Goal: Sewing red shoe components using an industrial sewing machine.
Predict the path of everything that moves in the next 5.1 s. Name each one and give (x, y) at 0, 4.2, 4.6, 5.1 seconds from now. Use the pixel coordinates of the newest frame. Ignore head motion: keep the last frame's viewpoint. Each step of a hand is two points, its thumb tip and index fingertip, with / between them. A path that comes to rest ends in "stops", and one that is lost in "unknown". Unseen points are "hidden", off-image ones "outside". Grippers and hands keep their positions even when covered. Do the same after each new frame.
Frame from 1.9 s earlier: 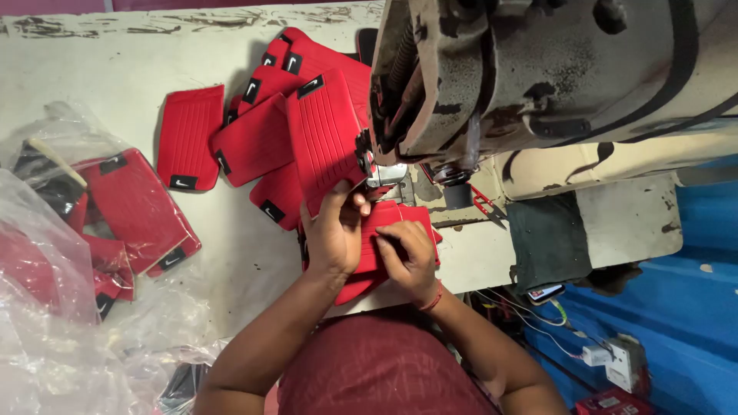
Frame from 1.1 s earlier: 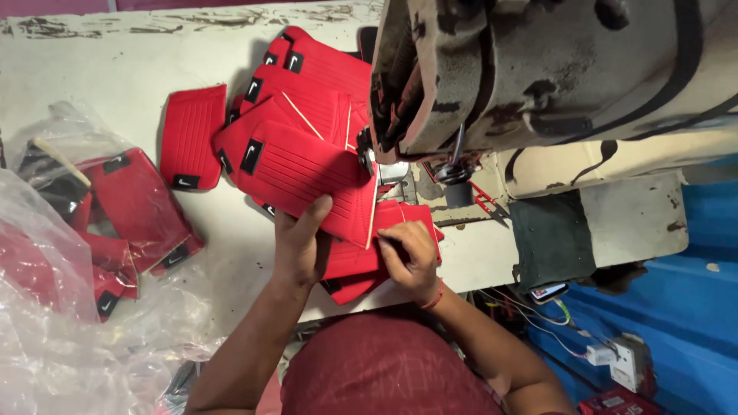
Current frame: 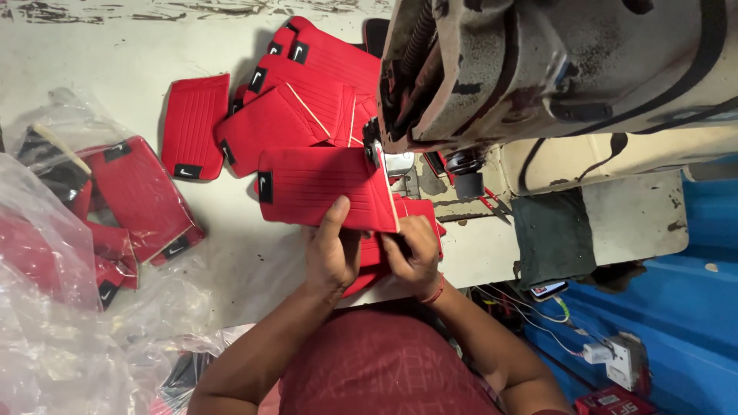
red ribbed shoe tongue with black label: (326, 188) (288, 91) stops
red ribbed shoe tongue with black label: (370, 248) (359, 224) (357, 252) (365, 243)
right hand: (385, 235)/(384, 225) (410, 221)/(414, 198) (426, 225)/(424, 206) (418, 229)/(421, 226)

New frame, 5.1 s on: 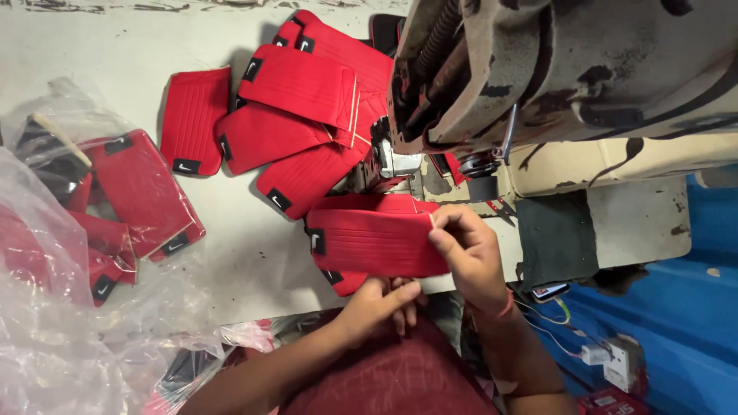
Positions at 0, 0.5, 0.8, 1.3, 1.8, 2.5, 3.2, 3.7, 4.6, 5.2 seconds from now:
red ribbed shoe tongue with black label: (376, 242) (324, 177) (321, 150) (318, 138) (318, 120) (307, 124) (335, 146) (329, 145) (312, 152) (377, 237)
red thread snips: (495, 204) hidden hidden hidden (489, 216) (474, 184) (457, 148) (455, 164) (449, 197) (449, 197)
left hand: (409, 283)/(417, 294) (366, 189)/(370, 180) (362, 174)/(366, 165) (365, 164)/(373, 159) (367, 149)/(370, 142) (334, 140)/(336, 128) (365, 165)/(364, 157) (350, 163)/(351, 159) (249, 159)/(260, 130) (354, 210)/(352, 185)
right hand: (429, 230)/(432, 227) (408, 224)/(409, 199) (453, 215)/(460, 197) (482, 213)/(492, 186) (487, 218)/(494, 204) (471, 138)/(463, 135) (448, 157)/(461, 154) (431, 147)/(427, 131) (428, 229)/(430, 218) (409, 284)/(421, 235)

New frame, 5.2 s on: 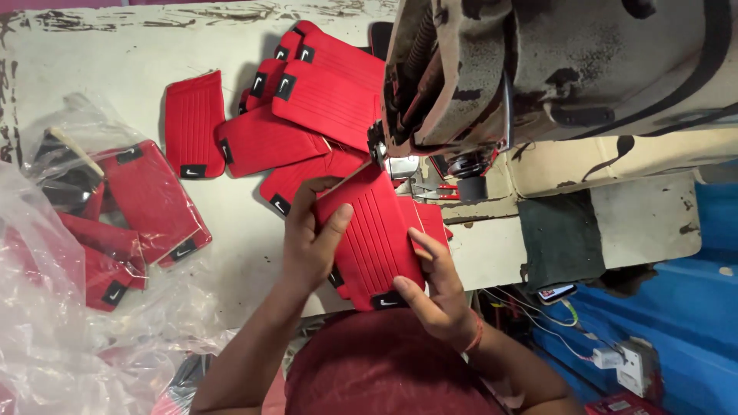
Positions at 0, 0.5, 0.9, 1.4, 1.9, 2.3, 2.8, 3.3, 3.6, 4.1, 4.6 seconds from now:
red ribbed shoe tongue with black label: (369, 236) (366, 234) (367, 230) (442, 198) (445, 204) (441, 181) (422, 166) (420, 158) (420, 153) (347, 117) (346, 125)
left hand: (344, 211)/(343, 186) (346, 199)/(338, 181) (340, 190)/(340, 177) (386, 201)/(382, 179) (380, 203)/(376, 184) (378, 180)/(375, 168) (366, 141)/(363, 124) (375, 124)/(372, 134) (375, 119)/(381, 124) (346, 170)/(348, 149) (343, 172)/(351, 169)
right hand: (403, 283)/(414, 233) (399, 280)/(411, 232) (403, 269)/(411, 222) (498, 218)/(516, 180) (494, 223)/(522, 186) (491, 193)/(509, 154) (486, 162)/(500, 141) (480, 150)/(488, 125) (470, 149)/(482, 129) (388, 242)/(394, 210) (380, 243)/(379, 226)

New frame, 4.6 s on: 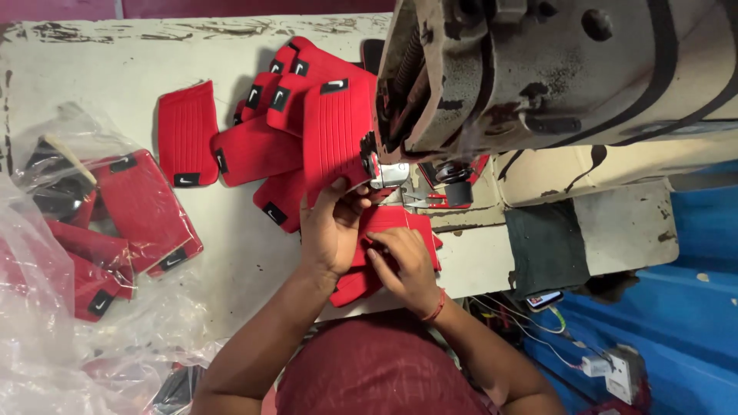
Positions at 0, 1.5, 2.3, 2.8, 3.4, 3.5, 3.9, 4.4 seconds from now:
red ribbed shoe tongue with black label: (339, 138) (315, 172) (314, 148) (308, 131) (370, 245) (387, 238) (426, 214) (435, 213)
left hand: (336, 184)/(344, 181) (348, 186)/(342, 167) (291, 157)/(305, 151) (274, 131)/(283, 113) (358, 316)/(349, 285) (373, 314)/(361, 288) (374, 204)/(366, 182) (379, 207)/(376, 183)
right hand: (372, 253)/(372, 236) (373, 254)/(372, 241) (373, 253)/(372, 242) (375, 253)/(373, 242) (419, 304)/(438, 237) (418, 284)/(443, 226) (467, 234)/(482, 196) (471, 242)/(499, 201)

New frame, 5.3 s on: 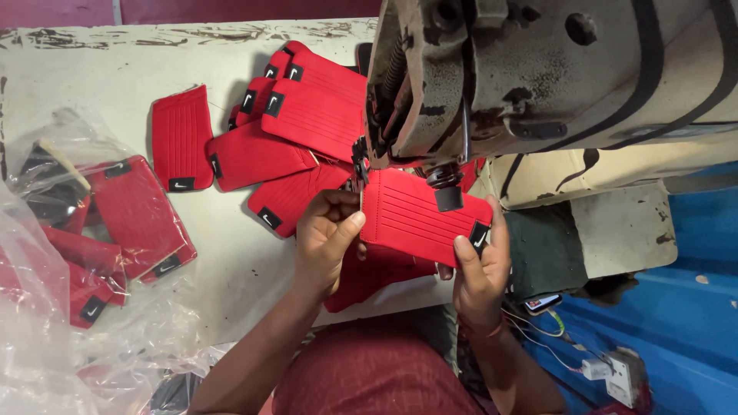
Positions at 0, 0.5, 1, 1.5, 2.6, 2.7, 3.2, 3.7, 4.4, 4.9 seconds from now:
red ribbed shoe tongue with black label: (423, 219) (408, 253) (398, 226) (307, 198) (319, 224) (316, 225) (309, 224) stops
red thread snips: (431, 205) (431, 205) (431, 205) (431, 205) (431, 205) (431, 205) (441, 207) (468, 176) (467, 152) (473, 163)
left hand: (360, 217)/(356, 201) (352, 207)/(367, 192) (366, 244)/(385, 223) (330, 219)/(329, 241) (358, 228)/(349, 209) (358, 230)/(351, 206) (349, 233)/(344, 207) (347, 233)/(343, 209) stops
right hand: (462, 242)/(489, 198) (459, 202)/(447, 188) (396, 182)/(395, 180) (433, 165)/(436, 156) (679, 208)/(695, 199) (647, 216)/(660, 206) (451, 215)/(459, 200) (485, 193)/(490, 179) (460, 153)/(477, 139) (475, 173)/(474, 170)

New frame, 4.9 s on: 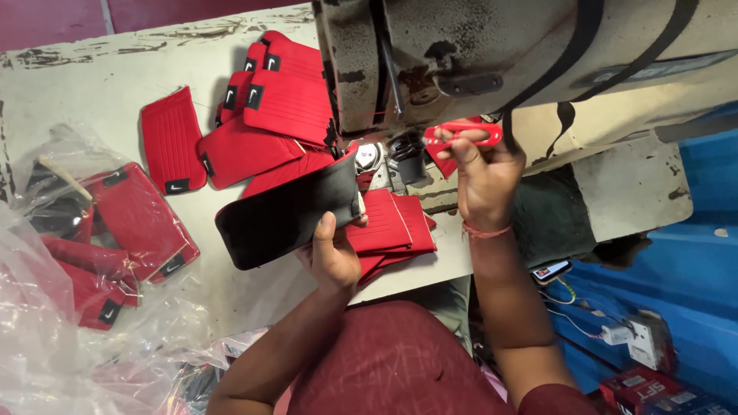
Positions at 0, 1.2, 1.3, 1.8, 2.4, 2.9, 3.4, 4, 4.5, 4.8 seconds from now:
red thread snips: (461, 135) (448, 144) (458, 132) (446, 157) (457, 147) (445, 154) (445, 145) (439, 151) (446, 132) hidden
right hand: (456, 143)/(456, 140) (427, 155)/(438, 142) (434, 137)/(446, 122) (428, 162)/(445, 140) (443, 148)/(451, 149) (421, 158)/(433, 142) (420, 148)/(432, 139) (426, 153)/(436, 149) (426, 143)/(444, 130) (431, 115)/(442, 99)

